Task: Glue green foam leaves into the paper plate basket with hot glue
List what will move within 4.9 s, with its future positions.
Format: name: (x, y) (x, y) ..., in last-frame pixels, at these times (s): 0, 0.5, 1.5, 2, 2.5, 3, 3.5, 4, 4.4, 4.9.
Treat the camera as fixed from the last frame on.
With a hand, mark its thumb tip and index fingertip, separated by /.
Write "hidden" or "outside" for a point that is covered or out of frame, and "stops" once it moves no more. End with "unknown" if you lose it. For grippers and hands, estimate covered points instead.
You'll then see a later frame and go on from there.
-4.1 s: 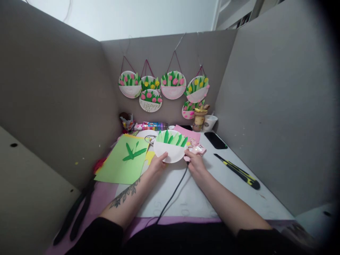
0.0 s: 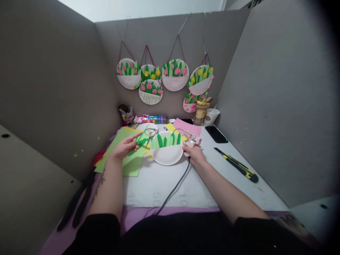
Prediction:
white paper plate basket with green leaves: (167, 148) (166, 149) (165, 152) (165, 153) (165, 153) (165, 157) stops
pink hot glue gun: (193, 142) (190, 142) (188, 143) (188, 144) (188, 143) (191, 140) (179, 154) stops
green foam leaf: (142, 142) (157, 137) (154, 140) (154, 139) (150, 141) (153, 139) (152, 144) (153, 145) (152, 144) (150, 143)
left hand: (138, 141)/(142, 136) (160, 144)/(158, 142) (157, 145)/(154, 149) (157, 144)/(155, 148) (160, 151)/(158, 156) (157, 140)/(157, 142) (157, 146)/(155, 149) (157, 147)/(156, 149) (156, 147)/(155, 149) (154, 146)/(152, 147)
right hand: (182, 147)/(184, 144) (180, 148)/(183, 146) (179, 150)/(181, 149) (178, 150)/(180, 149) (178, 149)/(180, 149) (183, 143)/(184, 141) (176, 165)/(166, 151) stops

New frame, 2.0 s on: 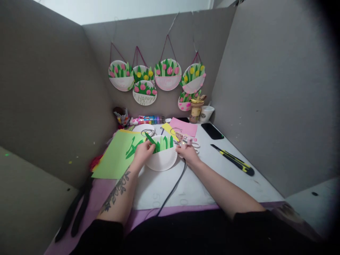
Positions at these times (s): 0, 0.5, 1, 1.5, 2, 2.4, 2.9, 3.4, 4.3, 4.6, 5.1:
pink hot glue gun: (185, 142) (185, 142) (188, 139) (176, 154) (175, 154) (174, 154) (175, 154) (174, 156) (174, 156) (171, 159) (180, 149)
green foam leaf: (151, 140) (146, 142) (149, 141) (148, 146) (149, 146) (148, 146) (146, 145) (145, 144) (144, 144) (143, 144) (166, 153)
left hand: (154, 145)/(152, 150) (157, 151)/(155, 157) (153, 141)/(153, 143) (153, 148)/(152, 150) (154, 148)/(153, 151) (153, 148)/(152, 150) (151, 147)/(149, 148) (147, 145)/(146, 146) (147, 144)/(145, 146) (147, 144)/(145, 145) (166, 156)/(161, 159)
right hand: (176, 149)/(177, 149) (175, 149)/(177, 148) (179, 143)/(181, 141) (173, 165)/(163, 151) (172, 165)/(162, 152) (172, 165)/(162, 152) (172, 166)/(161, 153) (172, 166)/(161, 154) (172, 168)/(161, 155) (171, 171)/(160, 158) (176, 154)/(170, 146)

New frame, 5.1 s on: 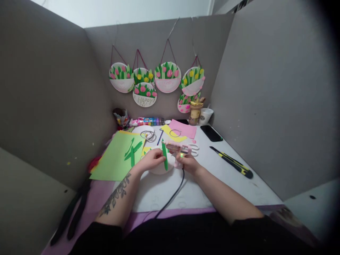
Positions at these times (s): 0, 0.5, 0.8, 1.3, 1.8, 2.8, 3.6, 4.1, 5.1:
white paper plate basket with green leaves: (160, 161) (160, 161) (160, 161) (160, 160) (161, 148) stops
pink hot glue gun: (179, 151) (179, 149) (186, 143) (182, 145) (188, 141) stops
green foam leaf: (165, 155) (165, 157) (152, 149) (153, 153) (149, 145) (153, 146) (150, 145) stops
left hand: (165, 158)/(160, 161) (166, 152)/(161, 156) (154, 145)/(149, 148) (153, 146)/(149, 149) (147, 144)/(147, 146) (152, 147)/(154, 149) (159, 152)/(158, 152) stops
right hand: (175, 156)/(169, 148) (176, 152)/(171, 147) (177, 146)/(180, 145) (174, 154)/(176, 149) (177, 147)/(179, 145) stops

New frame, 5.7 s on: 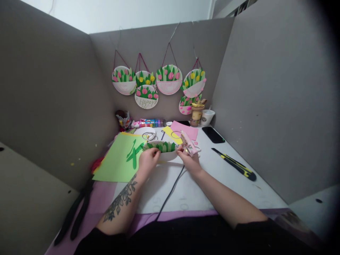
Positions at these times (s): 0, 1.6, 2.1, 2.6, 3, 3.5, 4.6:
white paper plate basket with green leaves: (162, 150) (163, 145) (163, 147) (163, 147) (168, 141) (165, 142) (169, 139)
pink hot glue gun: (189, 144) hidden hidden (193, 143) (196, 145) (193, 145) (198, 140)
green foam leaf: (149, 146) (149, 139) (152, 141) (152, 141) (156, 131) (152, 132) (156, 134)
left hand: (159, 152)/(160, 153) (156, 149)/(154, 145) (160, 151)/(160, 145) (160, 152)/(161, 144) (163, 149)/(154, 141) (161, 149)/(156, 143) (152, 145)/(152, 146)

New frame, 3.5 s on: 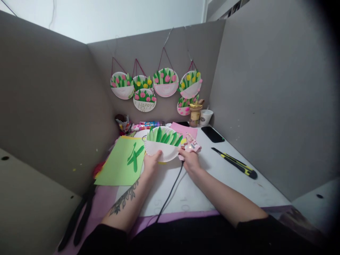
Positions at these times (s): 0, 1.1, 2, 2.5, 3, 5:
pink hot glue gun: (192, 145) (197, 141) (193, 141) (192, 141) (192, 140) hidden
green foam leaf: (151, 135) (155, 137) (155, 139) (153, 142) (152, 143) hidden
green foam leaf: (135, 161) (135, 161) (135, 161) (129, 157) (127, 151) (149, 146)
left hand: (161, 151)/(156, 145) (152, 148)/(151, 148) (137, 158)/(131, 159) (131, 153)/(130, 156) (130, 147)/(127, 149) (152, 151)/(152, 153)
right hand: (178, 149)/(182, 147) (185, 145)/(190, 142) (182, 147)/(187, 143) stops

